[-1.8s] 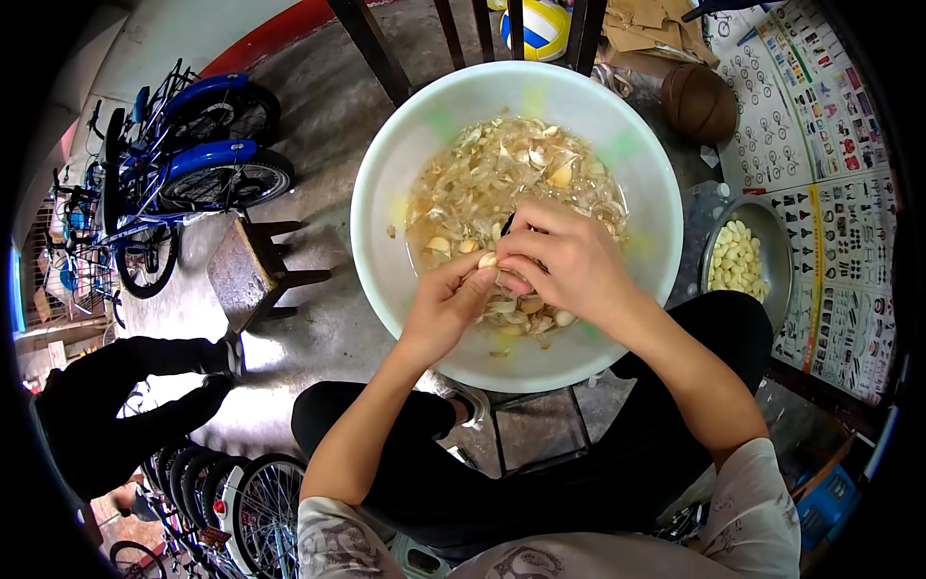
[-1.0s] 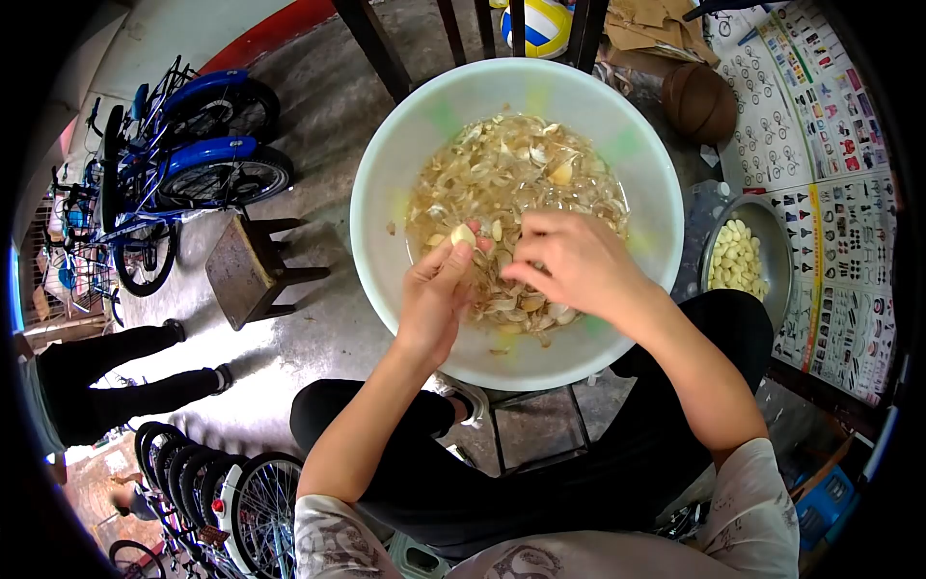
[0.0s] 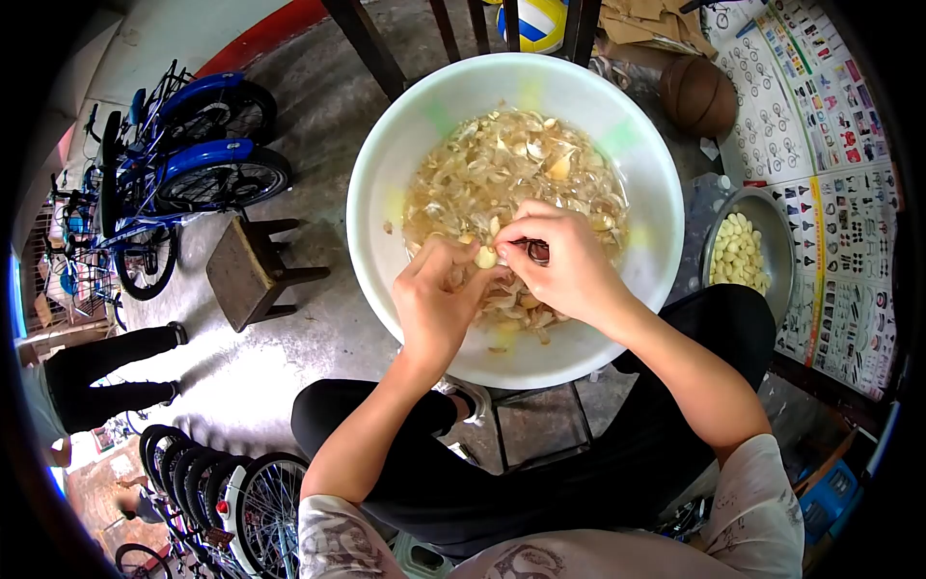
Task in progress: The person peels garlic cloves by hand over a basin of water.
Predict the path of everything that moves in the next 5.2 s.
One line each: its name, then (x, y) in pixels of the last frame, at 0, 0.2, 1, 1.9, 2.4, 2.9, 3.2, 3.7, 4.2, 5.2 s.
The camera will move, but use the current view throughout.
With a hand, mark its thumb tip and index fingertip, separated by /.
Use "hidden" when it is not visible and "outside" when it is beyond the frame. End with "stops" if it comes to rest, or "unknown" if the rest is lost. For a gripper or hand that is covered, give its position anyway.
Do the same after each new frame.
large garlic clove: (486, 258) (488, 254) hidden (468, 242) (470, 239) (487, 253) (488, 255) (483, 257) (484, 260) hidden
small black-handled knife: (532, 249) (533, 248) hidden (497, 234) (510, 228) (504, 231) (502, 235) (506, 225) (518, 199) hidden
left hand: (493, 271)/(471, 252) (496, 267)/(475, 244) (492, 279)/(479, 244) (461, 239)/(467, 228) (453, 236)/(463, 229) (481, 245)/(482, 238) (481, 247)/(482, 238) (492, 265)/(489, 245) (490, 279)/(480, 247) (480, 279)/(485, 266)
right hand: (503, 251)/(503, 250) (506, 246)/(506, 246) (500, 266)/(510, 259) (508, 276)/(518, 270) (503, 270)/(511, 252) (507, 263)/(511, 258) (504, 270)/(511, 265) (510, 265)/(525, 267) (519, 239)/(528, 239) (553, 260)/(555, 260)

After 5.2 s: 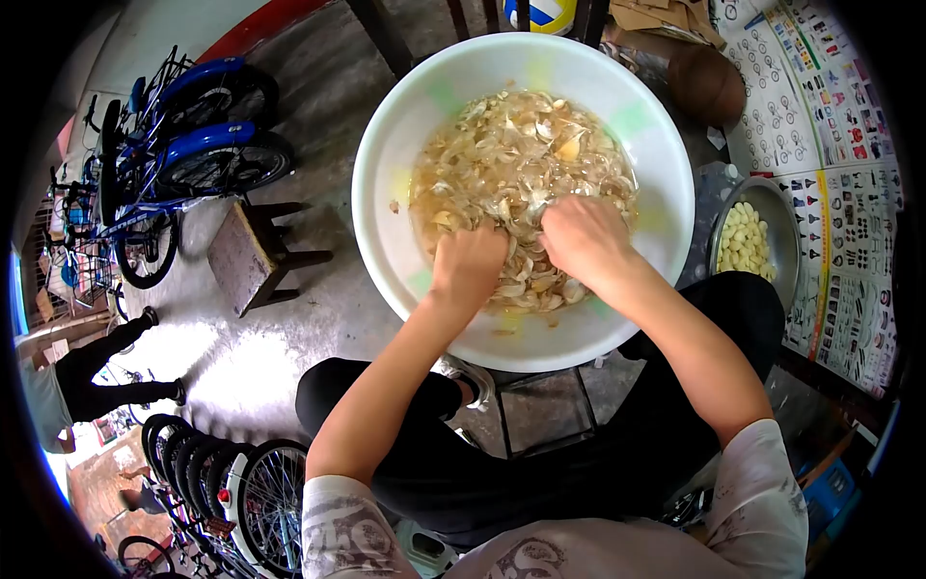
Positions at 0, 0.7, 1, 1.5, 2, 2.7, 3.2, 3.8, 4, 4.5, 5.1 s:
large garlic clove: hidden hidden (478, 210) (509, 201) (513, 195) (536, 137) (546, 139) (571, 118) (551, 154) (542, 169) (524, 204)
left hand: (487, 261)/(492, 248) (473, 192)/(470, 213) (468, 181)/(493, 207) (478, 196)/(506, 194) (482, 231)/(509, 194) (485, 213)/(486, 200) (493, 250)/(506, 233) (496, 251)/(477, 242) (471, 228)/(469, 213) (472, 199)/(462, 190) (487, 209)/(490, 188)
right hand: (562, 242)/(564, 242) (525, 203)/(527, 189) (488, 228)/(486, 196) (512, 187)/(516, 189) (501, 202)/(515, 197) (537, 134)/(534, 135) (550, 135)/(545, 134) (573, 113)/(566, 117) (550, 141)/(540, 149) (540, 150)/(531, 166) (517, 199)/(505, 206)

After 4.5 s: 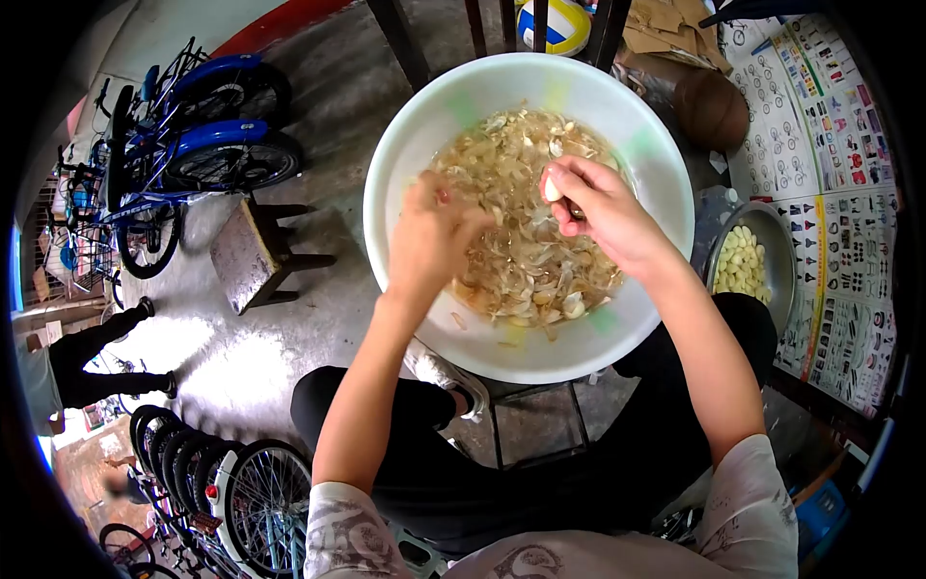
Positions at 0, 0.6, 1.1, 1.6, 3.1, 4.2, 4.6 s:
large garlic clove: (551, 188) (533, 221) (541, 216) (541, 226) (534, 233) (577, 214) (568, 227)
small garlic clove: hidden (499, 214) (502, 227) (495, 229) (496, 239) (490, 220) (504, 236)
small black-handled knife: hidden hidden (532, 176) (532, 188) (519, 195) (550, 166) (538, 188)
left hand: (482, 214)/(472, 204) (496, 224)/(500, 203) (508, 240)/(500, 215) (500, 242)/(495, 228) (500, 255)/(496, 241) (502, 234)/(492, 212) (519, 251)/(507, 231)
right hand: (551, 170)/(541, 185) (526, 216)/(515, 222) (521, 221)/(527, 213) (514, 231)/(510, 214) (509, 239)/(514, 234) (527, 206)/(522, 191) (520, 235)/(522, 220)

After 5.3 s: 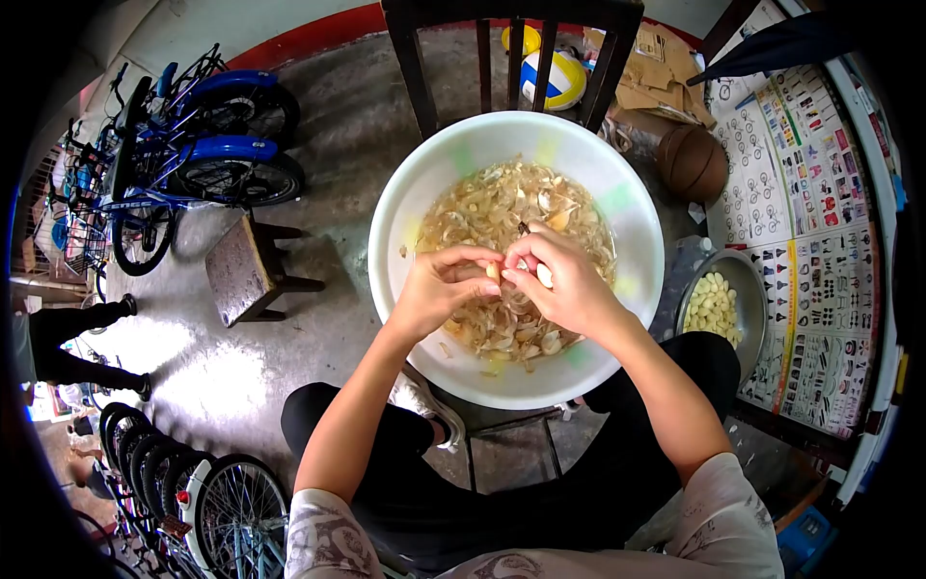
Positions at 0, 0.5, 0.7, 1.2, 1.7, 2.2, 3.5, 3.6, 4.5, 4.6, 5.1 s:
small garlic clove: (493, 271) (497, 278) (495, 279) (477, 256) (494, 263) (500, 278) (501, 298) (504, 305) (504, 282) (504, 284) (503, 274)
small black-handled knife: (524, 229) (525, 237) (515, 245) (513, 243) (543, 226) (518, 240) (512, 263) (511, 269) (516, 253) (516, 251) (516, 244)
left hand: (497, 286)/(497, 258) (499, 294)/(494, 273) (502, 297)/(494, 277) (477, 257)/(474, 243) (500, 280)/(499, 248) (497, 289)/(494, 267) (499, 309)/(501, 297) (499, 316)/(502, 305) (498, 294)/(502, 272) (498, 293)/(504, 274) (506, 286)/(508, 259)
right hand: (511, 274)/(514, 264) (508, 280)/(512, 274) (507, 281)/(513, 276) (507, 290)/(512, 276) (528, 263)/(533, 257) (509, 274)/(514, 267) (511, 298)/(518, 294) (513, 303)/(522, 301) (516, 289)/(524, 283) (515, 288)/(522, 281) (517, 275)/(524, 271)

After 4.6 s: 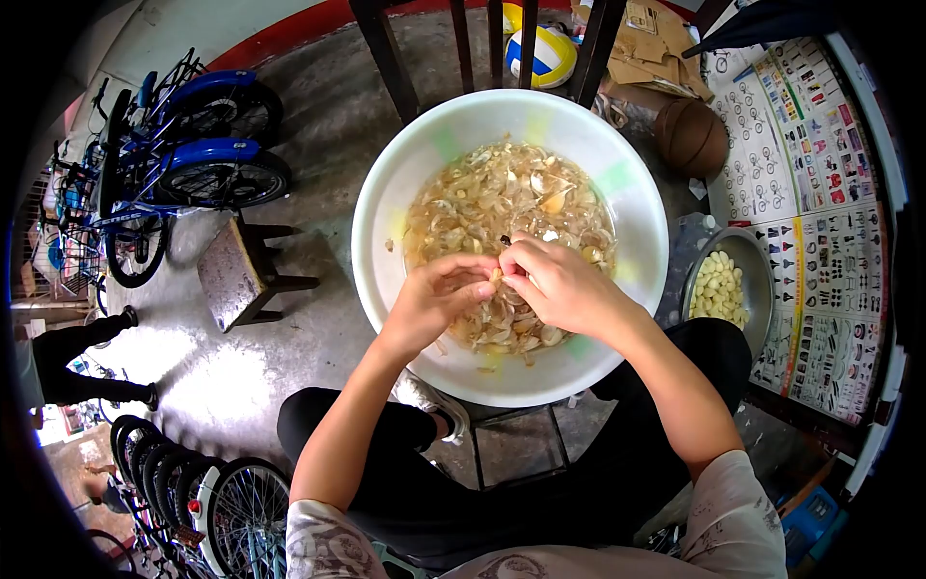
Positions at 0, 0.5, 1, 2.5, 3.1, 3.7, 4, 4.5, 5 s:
small garlic clove: (495, 276) (493, 266) (483, 241) (480, 262) (459, 230) (472, 247) (484, 258) (490, 259) (476, 249)
small black-handled knife: (506, 240) (506, 232) hidden (501, 223) (509, 220) (522, 212) (514, 218) (517, 216) (520, 212)
left hand: (489, 286)/(495, 265) (497, 279)/(499, 249) (475, 245)/(481, 230) (480, 277)/(474, 257) (456, 237)/(453, 214) (476, 256)/(468, 217) (478, 268)/(471, 222) (483, 268)/(477, 230) (477, 259)/(470, 237)
right hand: (507, 280)/(514, 272) (508, 266)/(516, 262) (497, 257)/(504, 249) (498, 264)/(495, 257) (499, 264)/(503, 259) (499, 251)/(490, 239) (495, 257)/(493, 248) (501, 250)/(498, 244) (494, 255)/(498, 241)

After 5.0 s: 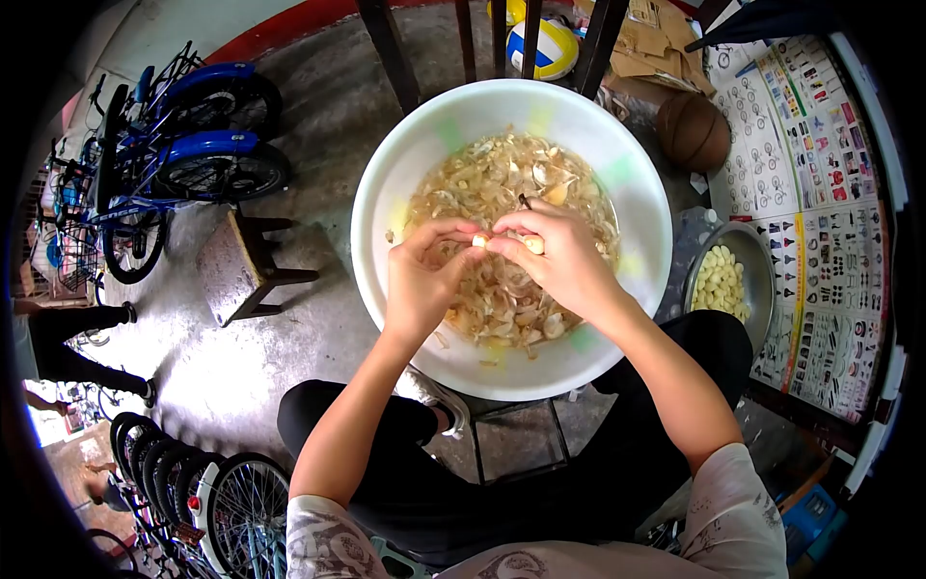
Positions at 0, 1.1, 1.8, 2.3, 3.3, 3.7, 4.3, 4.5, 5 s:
small garlic clove: (479, 240) (464, 231) (462, 238) (457, 242) (462, 231) (464, 232) (462, 229) (463, 233) (477, 243)
small black-handled knife: (524, 203) (520, 205) (518, 211) (516, 215) (528, 222) (507, 240) (511, 229) (512, 235) (526, 199)
left hand: (481, 250)/(473, 227) (463, 236)/(462, 214) (468, 239)/(465, 226) (473, 247)/(474, 241) (462, 238)/(455, 224) (464, 238)/(455, 225) (460, 239)/(454, 227) (459, 241)/(454, 226) (472, 251)/(470, 239)
right hand: (498, 246)/(502, 232) (523, 249)/(510, 240) (502, 249)/(494, 245) (493, 240)/(491, 245) (527, 259)/(537, 255) (525, 270)/(525, 270) (511, 265)/(515, 255) (522, 268)/(526, 268) (504, 246)/(505, 237)

